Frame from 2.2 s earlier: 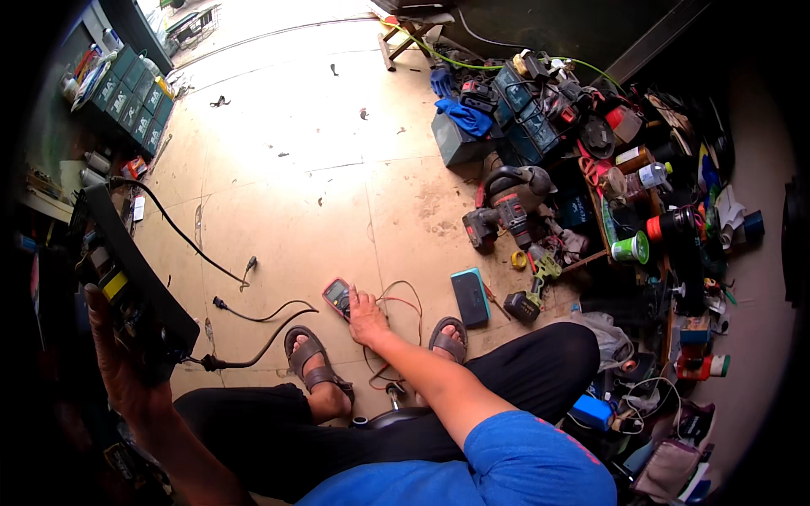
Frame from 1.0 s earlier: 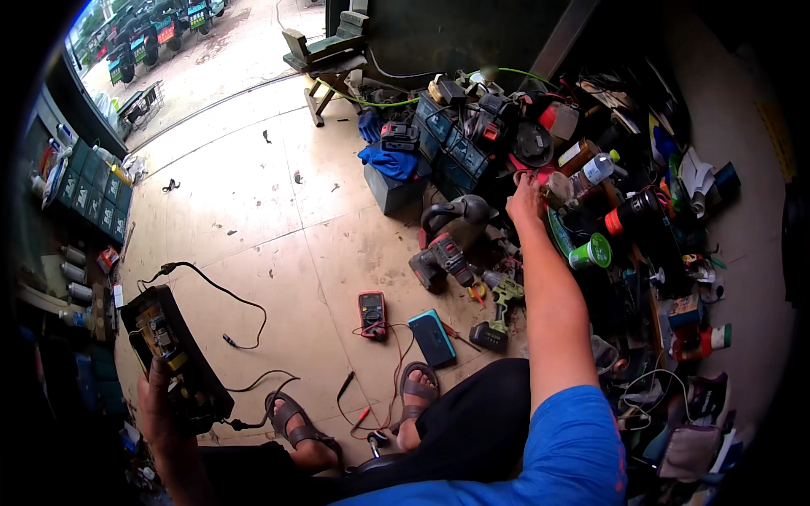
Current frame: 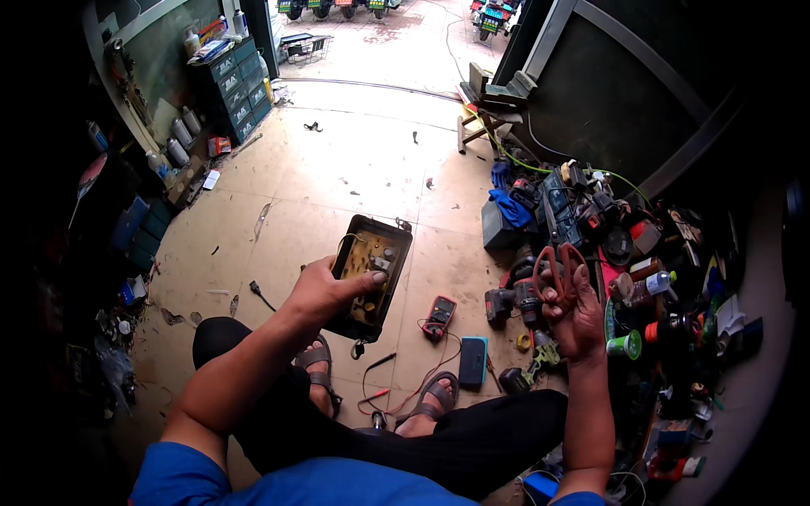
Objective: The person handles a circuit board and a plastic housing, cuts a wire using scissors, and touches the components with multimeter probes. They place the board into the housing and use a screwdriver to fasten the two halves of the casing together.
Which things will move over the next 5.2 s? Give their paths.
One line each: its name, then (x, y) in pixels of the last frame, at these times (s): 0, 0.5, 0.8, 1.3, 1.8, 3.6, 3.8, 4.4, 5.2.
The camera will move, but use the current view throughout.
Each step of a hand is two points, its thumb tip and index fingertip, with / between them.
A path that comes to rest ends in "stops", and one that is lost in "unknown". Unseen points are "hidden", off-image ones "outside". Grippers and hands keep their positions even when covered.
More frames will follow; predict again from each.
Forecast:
black plastic housing with circuit board: (371, 268) (345, 287) (343, 295) (345, 314) (349, 321) (308, 242) (305, 238) (321, 231) (340, 235)
red-handled scissors: (559, 272) (435, 313) (409, 330) (407, 346) (397, 334) (434, 319) (425, 309) (371, 320) (388, 355)
black cable with mains plug: (263, 299) (323, 358) (329, 359) (335, 361) (333, 366) (293, 323) (294, 319) (314, 335) (310, 325)
black cable with rectangular connector: (404, 225) (387, 258) (391, 279) (402, 310) (400, 314) (323, 330) stops
left hand: (381, 278)/(372, 274) (351, 308)/(342, 289) (343, 320)/(338, 294) (349, 340)/(335, 312) (361, 342)/(340, 317) (312, 226)/(319, 238) (307, 222)/(317, 231) (336, 225)/(327, 227) (352, 242)/(344, 231)
right hand: (590, 266)/(563, 248) (442, 333)/(426, 292) (393, 349)/(396, 318) (391, 353)/(398, 317) (411, 343)/(412, 310) (421, 315)/(427, 324) (413, 306)/(422, 304) (361, 337)/(370, 305) (387, 372)/(391, 336)

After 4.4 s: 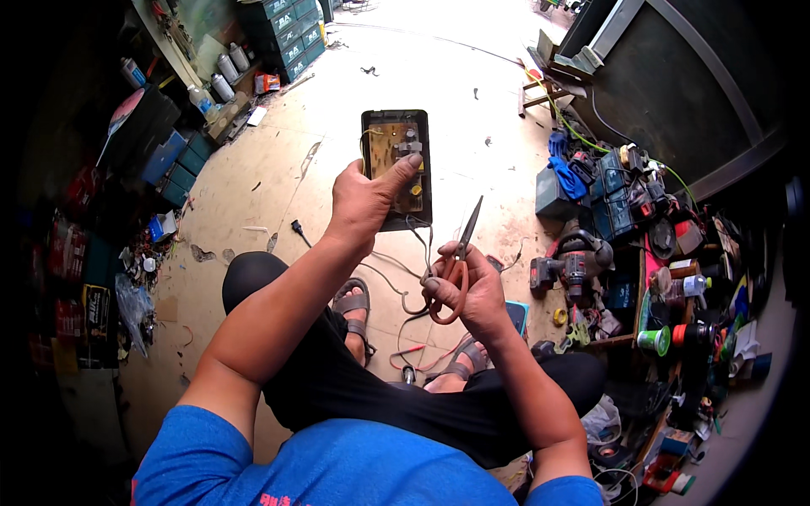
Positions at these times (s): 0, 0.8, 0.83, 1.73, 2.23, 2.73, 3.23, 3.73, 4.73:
black plastic housing with circuit board: (397, 164) (421, 170) (424, 172) (455, 207) (455, 213) (453, 214) (452, 214) (456, 222) (404, 162)
red-handled scissors: (456, 263) (458, 306) (458, 305) (459, 307) (449, 315) (455, 317) (455, 311) (452, 314) (448, 313)
black cable with mains plug: (380, 276) (379, 262) (379, 264) (388, 274) (323, 261) (325, 260) (325, 257) (328, 257) (324, 266)
left hand: (419, 158)/(402, 162) (438, 177)/(421, 167) (441, 180)/(423, 169) (468, 225)/(448, 206) (469, 230)/(439, 213) (468, 231)/(441, 216) (464, 232)/(443, 213) (465, 240)/(444, 218) (422, 154)/(411, 156)
right hand: (427, 284)/(438, 251) (444, 325)/(453, 287) (445, 323)/(453, 286) (451, 317)/(456, 293) (459, 322)/(461, 307) (453, 326)/(455, 310) (437, 325)/(448, 308) (435, 319)/(448, 306) (436, 318)/(448, 317)

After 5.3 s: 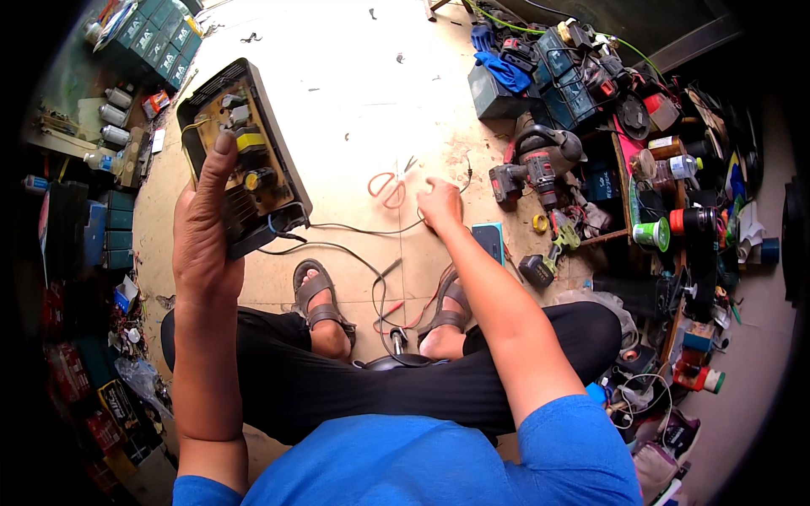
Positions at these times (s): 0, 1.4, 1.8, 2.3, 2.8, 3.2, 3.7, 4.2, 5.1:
black plastic housing with circuit board: (244, 158) (347, 152) (338, 166) (337, 172) (339, 162) (354, 189) (347, 208) (359, 206) (310, 189)
black and teal casing cover: (487, 243) (429, 224) (426, 234) (386, 171) (392, 166) (396, 184) (389, 209) (395, 205) (376, 210)
left hand: (229, 131)/(257, 131) (291, 139)/(342, 143) (283, 145)/(340, 131) (323, 165)/(373, 176) (332, 170)/(387, 174) (389, 209)/(383, 178) (358, 178)/(391, 198) (349, 190)/(384, 188) (276, 177)/(305, 157)
right hand: (428, 195)/(441, 184) (380, 269)/(445, 170) (375, 278)/(437, 178) (327, 195)/(434, 129) (338, 179)/(435, 130) (405, 178)/(416, 159) (380, 226)/(408, 207) (380, 258)/(418, 218) (558, 250)/(557, 244)

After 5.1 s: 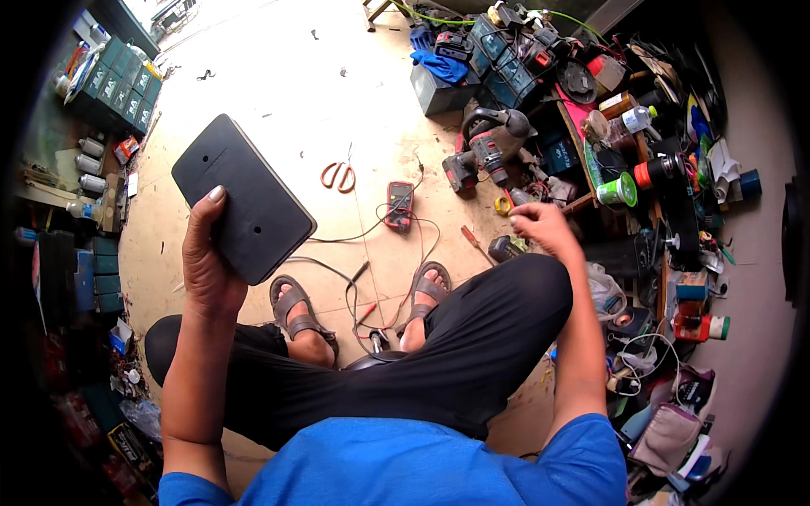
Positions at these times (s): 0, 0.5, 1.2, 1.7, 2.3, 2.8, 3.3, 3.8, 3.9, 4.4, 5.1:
black plastic housing with circuit board: (243, 199) (270, 201) (296, 200) (316, 210) (342, 220) (338, 232) (357, 220) (357, 227) (356, 228) (357, 230) (362, 224)
black and teal casing cover: (299, 206) (305, 194) (324, 193) (312, 195) (292, 198) (301, 199) (309, 200) (312, 207) (311, 209) (313, 207) (315, 202)
red-handled screwdriver: (473, 242) (464, 237) (465, 235) (466, 234) (372, 148) (337, 193) (408, 129) (372, 159) (367, 159) (362, 162) (371, 153)
left hand: (212, 191)/(238, 173) (248, 191)/(264, 188) (280, 188)/(290, 193) (311, 200)/(316, 201) (342, 210)/(348, 187) (346, 228)/(340, 199) (343, 214)/(371, 199) (352, 218)/(369, 207) (352, 218)/(368, 209) (354, 220)/(369, 212) (349, 217)/(375, 201)
right hand: (511, 222)/(510, 217) (464, 243)/(470, 238) (470, 243)/(476, 249) (462, 237)/(465, 243) (367, 163)/(365, 155) (340, 188)/(342, 175) (448, 81)/(425, 82) (399, 140)/(440, 46) (394, 142)/(431, 49) (384, 146)/(405, 71) (401, 130)/(427, 65)

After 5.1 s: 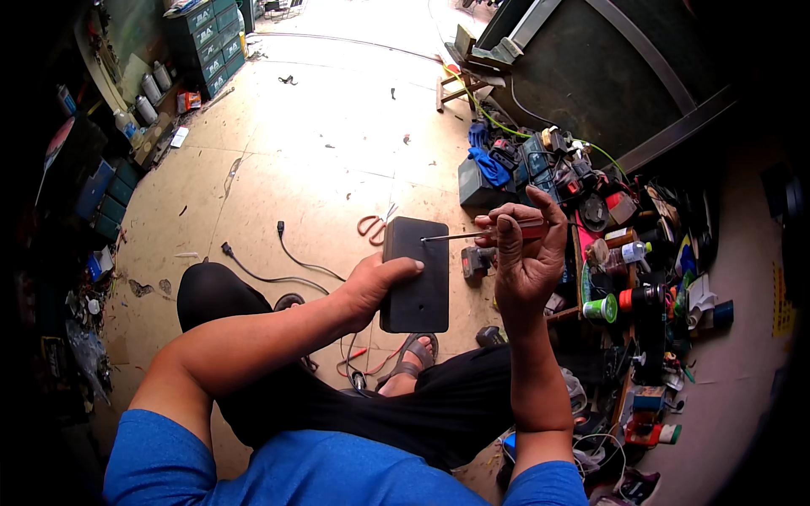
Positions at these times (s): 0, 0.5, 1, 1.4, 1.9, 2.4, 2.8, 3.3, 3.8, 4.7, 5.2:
black plastic housing with circuit board: (416, 275) (413, 278) (408, 282) (408, 283) (407, 283) (402, 283) (401, 284) (397, 283) (395, 281) (402, 280) (399, 274)
red-handled screwdriver: (499, 231) (488, 234) (478, 233) (477, 232) (481, 231) (478, 235) (479, 233) (475, 227) (468, 223) (479, 230) (476, 233)
left hand: (414, 265)/(429, 261) (417, 267)/(425, 270) (416, 271)/(420, 276) (412, 274)/(419, 276) (413, 274)/(415, 278) (409, 276)/(409, 277) (403, 273)/(402, 274) (398, 269)/(396, 273) (397, 267)/(394, 270) (409, 268)/(406, 273) (406, 265)/(404, 262)
right hand: (502, 223)/(527, 188) (478, 235)/(519, 179) (481, 232)/(500, 183) (479, 228)/(502, 180) (479, 228)/(504, 180) (472, 229)/(498, 181) (468, 231)/(508, 176) (467, 223)/(493, 174) (466, 224)/(487, 174) (471, 230)/(496, 183) (472, 236)/(478, 206)

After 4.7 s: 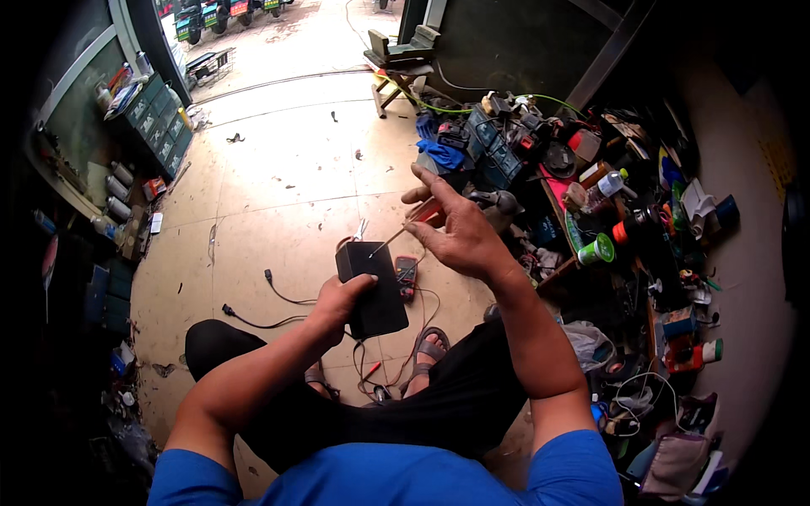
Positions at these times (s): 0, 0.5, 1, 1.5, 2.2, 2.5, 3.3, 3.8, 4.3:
black plastic housing with circuit board: (372, 290) (367, 285) (361, 268) (372, 287) (369, 299) (353, 291) (358, 284) (364, 288) (395, 313)
black and teal casing cover: (340, 263) (334, 262) (338, 264) (343, 266) (339, 290) (325, 286) (325, 281) hidden hidden
red-handled screwdriver: (413, 220) (409, 224) (400, 237) (401, 244) (380, 269) (383, 267) (393, 259) (398, 257) (439, 233)
left hand: (372, 276)/(376, 282) (369, 274)/(371, 272) (366, 257)/(362, 253) (380, 274)/(381, 261) (372, 288)/(356, 283) (361, 283)/(341, 280) (361, 275)/(345, 271) (363, 276)/(354, 273) (387, 300)/(398, 294)
right hand: (403, 223)/(414, 170) (405, 228)/(402, 198) (404, 247)/(403, 233) (403, 253)/(385, 226) (385, 276)/(376, 248) (384, 270)/(386, 251) (394, 261)/(397, 248) (403, 262)/(399, 246) (443, 237)/(448, 222)

